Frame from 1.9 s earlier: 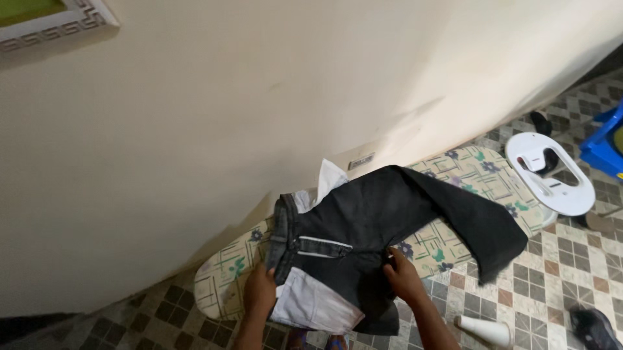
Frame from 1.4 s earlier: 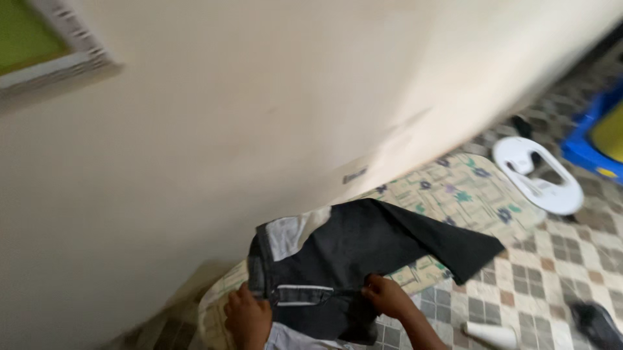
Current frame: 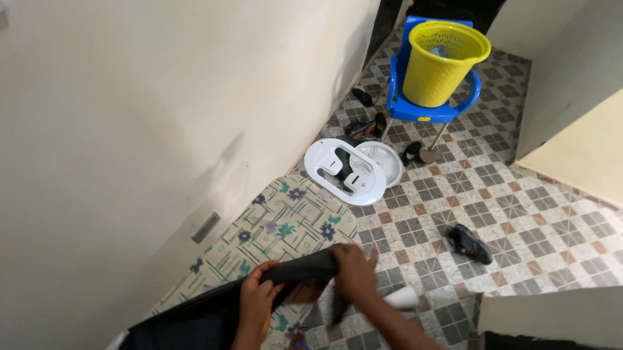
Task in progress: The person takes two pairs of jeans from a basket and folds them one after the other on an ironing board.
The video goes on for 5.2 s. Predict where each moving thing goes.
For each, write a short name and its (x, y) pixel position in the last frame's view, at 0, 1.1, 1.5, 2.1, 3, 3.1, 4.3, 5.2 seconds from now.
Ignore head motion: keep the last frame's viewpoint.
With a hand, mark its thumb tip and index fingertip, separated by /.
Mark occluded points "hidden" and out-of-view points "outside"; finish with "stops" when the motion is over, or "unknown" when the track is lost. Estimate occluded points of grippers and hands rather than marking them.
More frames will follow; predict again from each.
black jeans with white pocket linings: (214, 316) (257, 271) (251, 269) (234, 286) (203, 279) (203, 279) (200, 285) (213, 276)
left hand: (272, 278)/(277, 261) (318, 206)/(307, 195) (318, 188)/(314, 189) (320, 171)/(313, 161) (234, 346)/(220, 349) outside outside outside
right hand: (338, 266)/(332, 248) (348, 188)/(359, 182) (344, 184)/(345, 170) (344, 155)/(337, 152) (273, 290)/(267, 291) (263, 320)/(259, 321) outside (290, 335)/(281, 327)

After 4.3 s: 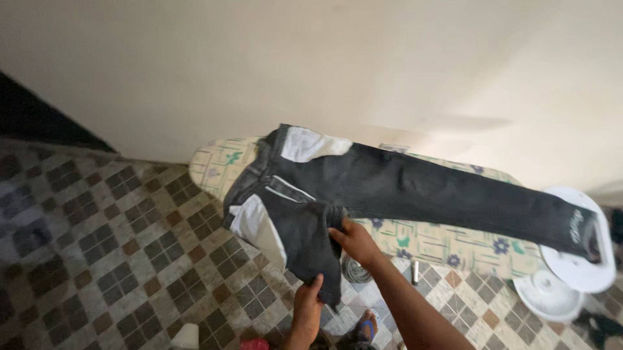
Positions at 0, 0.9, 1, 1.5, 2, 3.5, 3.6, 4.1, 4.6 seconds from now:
black jeans with white pocket linings: (370, 187) (391, 193) (393, 193) (392, 205) (389, 204) (416, 212) (416, 214) (416, 217) (391, 212)
left hand: (316, 275)/(323, 282) (325, 222)/(343, 217) (323, 214)/(340, 209) (332, 198)/(310, 197) (342, 171)/(332, 179) (512, 264)/(526, 235) (517, 267)/(534, 239) (520, 274)/(534, 255) (484, 255)/(481, 230)
right hand: (331, 231)/(330, 229) (389, 285)/(389, 273) (402, 285)/(402, 280) (478, 265)/(479, 258) (493, 211)/(494, 210) (582, 254)/(583, 252) (576, 254)/(580, 253) (576, 261)/(587, 251) (536, 250)/(536, 239)

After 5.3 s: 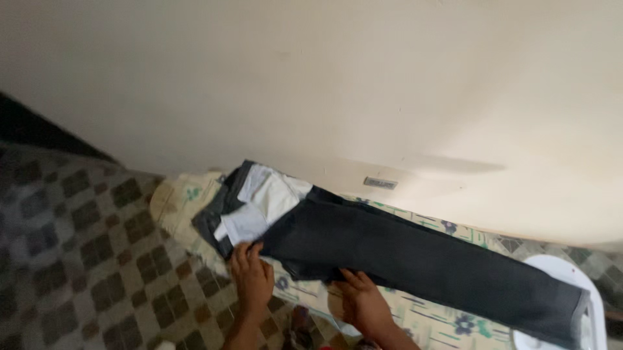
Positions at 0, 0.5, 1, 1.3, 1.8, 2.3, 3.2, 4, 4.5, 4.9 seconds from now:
black jeans with white pocket linings: (380, 248) (376, 243) (368, 235) (362, 236) (343, 238) (332, 240) (348, 237) (346, 255) stops
left hand: (265, 261)/(260, 245) (235, 246)/(216, 230) (248, 250)/(234, 227) (226, 234)/(226, 215) (217, 203)/(221, 193) (211, 198)/(215, 177) (236, 202)/(221, 214) (210, 221)/(206, 216) stops
right hand: (347, 300)/(338, 282) (316, 264)/(316, 254) (312, 249)/(312, 238) (303, 223)/(305, 214) (284, 196)/(297, 183) (280, 201)/(286, 193) (274, 218)/(281, 199) (275, 282)/(277, 274) (350, 273)/(349, 277) (349, 275)/(353, 278)

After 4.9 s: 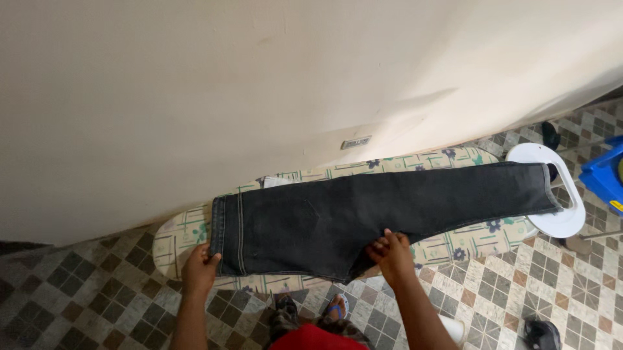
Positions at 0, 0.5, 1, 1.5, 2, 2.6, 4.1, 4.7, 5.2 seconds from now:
black jeans with white pocket linings: (370, 214) (371, 217) (367, 220) (360, 217) (371, 224) (370, 216) (390, 210) (394, 210) (396, 206)
left hand: (221, 252)/(212, 247) (221, 252)/(207, 250) (256, 234)/(244, 212) (290, 247)/(276, 219) (307, 255)/(292, 226) (348, 274)/(354, 236) (448, 253)/(442, 226) (504, 234)/(504, 213) (518, 212)/(504, 202)
right hand: (385, 232)/(387, 233) (346, 269)/(356, 273) (346, 278)/(357, 289) (359, 246)/(368, 250) (367, 259)/(367, 233) (452, 223)/(449, 210) (537, 213)/(560, 199) (511, 191)/(513, 197) (547, 189)/(542, 163)

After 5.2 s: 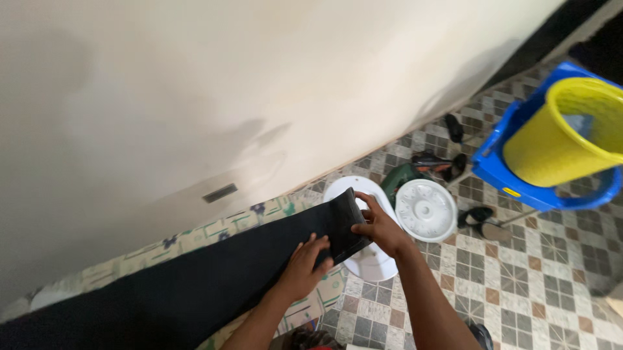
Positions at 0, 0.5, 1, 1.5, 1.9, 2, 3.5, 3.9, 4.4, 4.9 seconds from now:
black jeans with white pocket linings: (156, 297) (151, 306) (151, 316) (166, 306) (182, 291) (184, 293) (165, 298) (165, 297) (174, 293) (185, 285)
left hand: (328, 260)/(326, 244) (266, 225)/(272, 216) (255, 266)/(249, 247) (105, 332)/(84, 320) outside outside outside/(83, 331) outside/(87, 325) (88, 347)/(57, 329) (107, 340)/(116, 309)
right hand: (352, 229)/(353, 196) (299, 241)/(293, 215) (281, 253)/(276, 229) (200, 301)/(198, 272) (75, 346)/(66, 313) outside/(50, 319) (104, 293)/(116, 267) (76, 323)/(63, 294) (87, 320)/(93, 287) (139, 276)/(141, 273)

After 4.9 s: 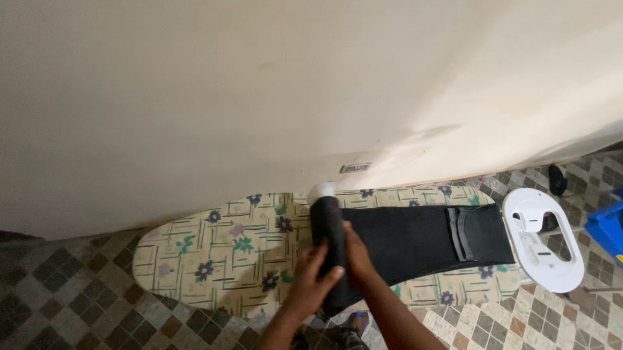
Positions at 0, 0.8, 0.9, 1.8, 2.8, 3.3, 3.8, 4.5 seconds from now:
black jeans with white pocket linings: (399, 243) (414, 236) (415, 235) (407, 238) (402, 240) (392, 237) (388, 237) (363, 250)
left hand: (340, 268)/(328, 245) (369, 256)/(361, 231) (369, 246)/(362, 222) (374, 234)/(371, 208) (447, 217)/(443, 217) (422, 233)/(405, 209) (426, 231)/(413, 229) (350, 231)/(332, 218)
right hand: (348, 223)/(331, 222) (376, 243)/(375, 215) (378, 244)/(378, 217) (383, 252)/(387, 227) (489, 238)/(485, 230) (453, 239)/(457, 216) (450, 229)/(442, 220) (378, 242)/(381, 220)

